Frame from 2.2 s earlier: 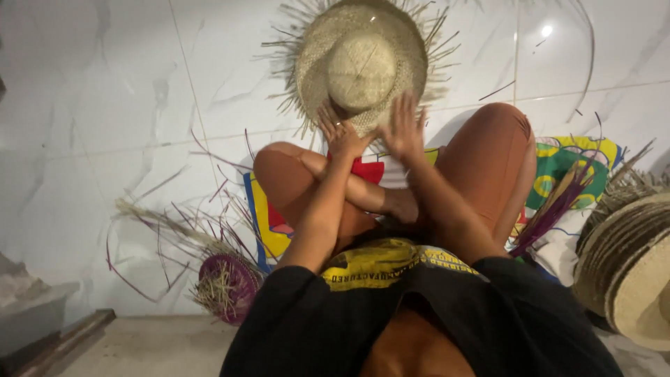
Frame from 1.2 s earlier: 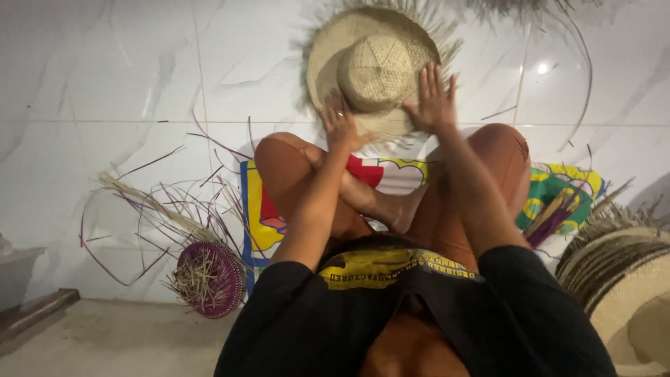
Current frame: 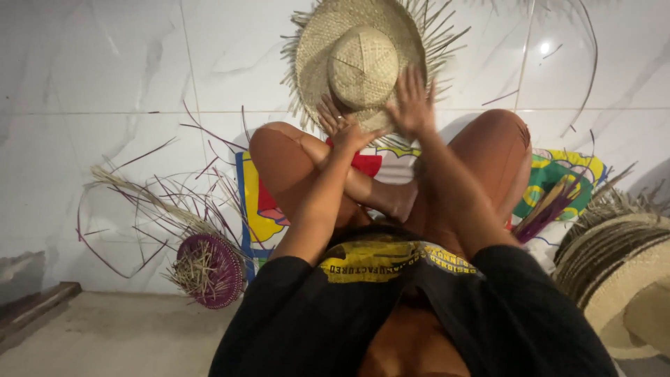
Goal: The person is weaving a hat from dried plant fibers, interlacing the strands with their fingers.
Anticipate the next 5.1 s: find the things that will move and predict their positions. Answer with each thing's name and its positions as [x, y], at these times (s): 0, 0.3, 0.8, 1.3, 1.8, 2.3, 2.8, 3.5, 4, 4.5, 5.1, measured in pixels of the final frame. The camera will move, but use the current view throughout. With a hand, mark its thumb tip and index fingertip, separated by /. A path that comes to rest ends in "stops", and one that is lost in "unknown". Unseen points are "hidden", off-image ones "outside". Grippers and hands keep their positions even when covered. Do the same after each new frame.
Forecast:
unfinished straw hat with frayed brim: [362, 66] [382, 59] [381, 58] [372, 69] [369, 91] [379, 138] [380, 154] [382, 152] [376, 149] stops
left hand: [387, 130]/[334, 98] [362, 116]/[334, 82] [381, 119]/[342, 90] [379, 129]/[346, 104] [369, 138]/[374, 133] [359, 106]/[363, 97] [367, 131]/[366, 115] [369, 138]/[374, 122] [368, 125]/[370, 122] [361, 120]/[362, 117] [359, 116]/[370, 115]
right hand: [386, 102]/[401, 72] [397, 102]/[420, 77] [419, 78]/[436, 51] [391, 116]/[414, 96] [460, 152]/[477, 135] [430, 175]/[433, 162] [384, 136]/[379, 134] [384, 139]/[386, 140] [375, 144]/[375, 146] [374, 150]/[371, 150] [373, 140]/[374, 140]

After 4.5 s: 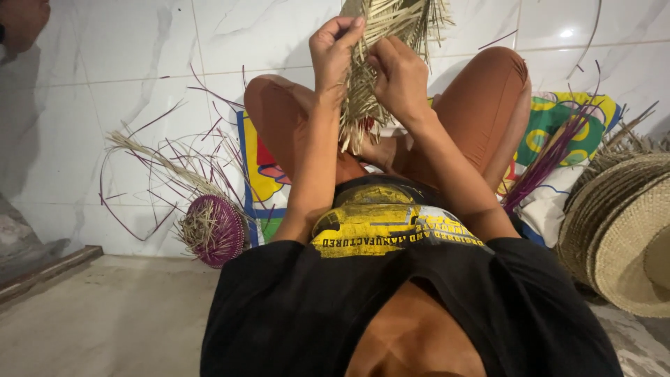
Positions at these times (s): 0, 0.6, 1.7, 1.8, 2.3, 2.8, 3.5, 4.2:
left hand: [363, 25]/[363, 21] [359, 20]/[373, 19] [384, 33]/[382, 26] [381, 31]/[381, 27] [357, 18]/[374, 25] [380, 35]/[379, 29] [367, 24]/[381, 16] [380, 36]/[378, 29]
right hand: [380, 61]/[377, 60] [378, 49]/[380, 49] [391, 46]/[394, 48] [390, 46]/[394, 45] [401, 15]/[409, 39] [398, 50]/[401, 48] [399, 47]/[398, 39] [396, 55]/[398, 49]

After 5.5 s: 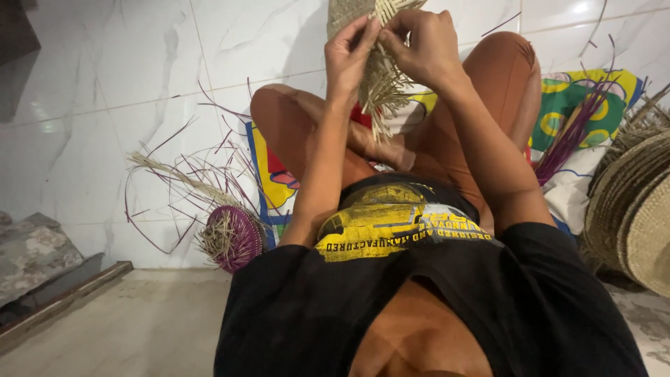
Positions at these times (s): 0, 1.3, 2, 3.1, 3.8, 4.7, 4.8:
left hand: [378, 30]/[372, 16] [367, 25]/[363, 16] [370, 27]/[368, 23] [373, 2]/outside [360, 4]/[357, 4] outside [351, 0]/outside
right hand: [387, 35]/[392, 35] [388, 46]/[383, 46] [391, 39]/[388, 35] [393, 33]/[396, 22] [377, 29]/[382, 30] [377, 26]/[376, 23] [379, 3]/[383, 20]

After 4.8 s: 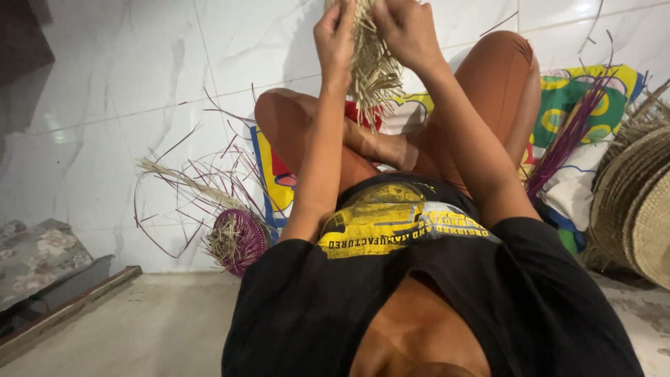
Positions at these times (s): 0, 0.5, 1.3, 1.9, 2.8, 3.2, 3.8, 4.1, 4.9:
left hand: [351, 6]/[357, 3] [356, 8]/[358, 9] [355, 14]/[355, 12] [354, 12]/[355, 10] [350, 15]/[356, 10] [364, 17]/[364, 10] [365, 17]/[366, 12] [358, 14]/[359, 8] [364, 15]/[365, 14]
right hand: [378, 8]/[382, 24] [376, 29]/[374, 32] [378, 32]/[373, 35] [376, 29]/[374, 33] [377, 18]/[383, 22] [378, 28]/[381, 30] [377, 24]/[381, 23] [378, 32]/[380, 26] [380, 33]/[381, 35]

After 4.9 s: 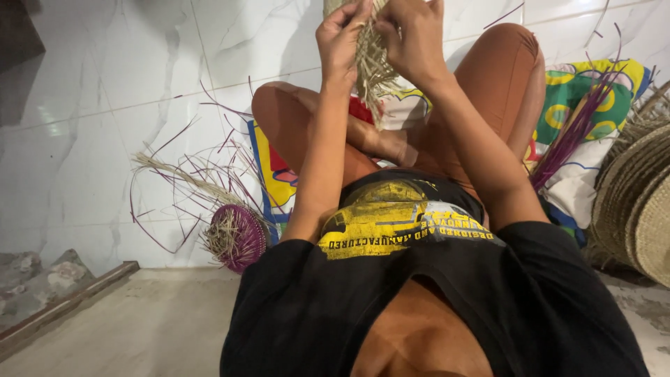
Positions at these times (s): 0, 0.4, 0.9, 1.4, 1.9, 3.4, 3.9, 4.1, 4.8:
unfinished straw hat with frayed brim: [371, 50] [374, 51] [373, 52] [382, 54] [379, 50] [364, 55] [360, 51] [365, 48] [358, 45]
left hand: [366, 8]/[366, 7] [358, 4]/[372, 2] [357, 7]/[364, 2] [379, 12]/[379, 9] [359, 7]/outside outside [349, 2]/outside outside outside
right hand: [382, 27]/[383, 29] [380, 17]/[387, 16] [388, 17]/[388, 13] [392, 22]/[395, 20] [385, 6]/[394, 17] [367, 21]/[365, 26] [368, 24]/[363, 27] [362, 1]/[372, 12] [362, 15]/[361, 18]

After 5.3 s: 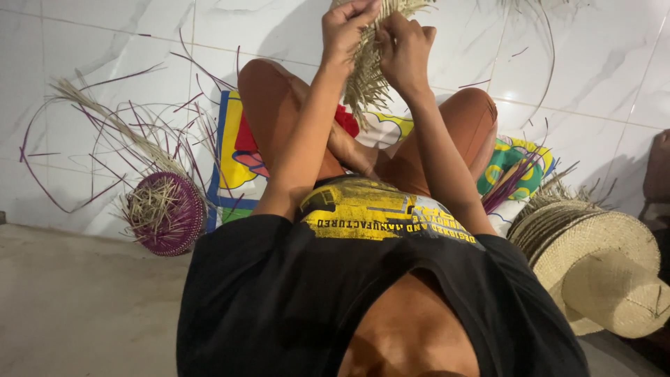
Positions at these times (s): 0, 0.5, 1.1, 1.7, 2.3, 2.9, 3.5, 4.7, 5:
unfinished straw hat with frayed brim: [371, 50] [376, 55] [377, 52] [405, 54] [394, 56] [385, 55] stops
left hand: [377, 8]/[375, 1] [381, 12]/[383, 11] [387, 12]/[388, 12] [434, 12]/[432, 9] [405, 5]/[396, 7] [394, 1]/[392, 1] outside/[383, 1] [390, 8]/[391, 5] [386, 4]/[385, 20]
right hand: [387, 34]/[381, 36] [388, 24]/[388, 30] [390, 24]/[393, 26] [431, 33]/[437, 28] [412, 22]/[410, 20] [404, 9]/[410, 23] [400, 25]/[397, 4] [395, 28]/[397, 28] [398, 31]/[400, 29]

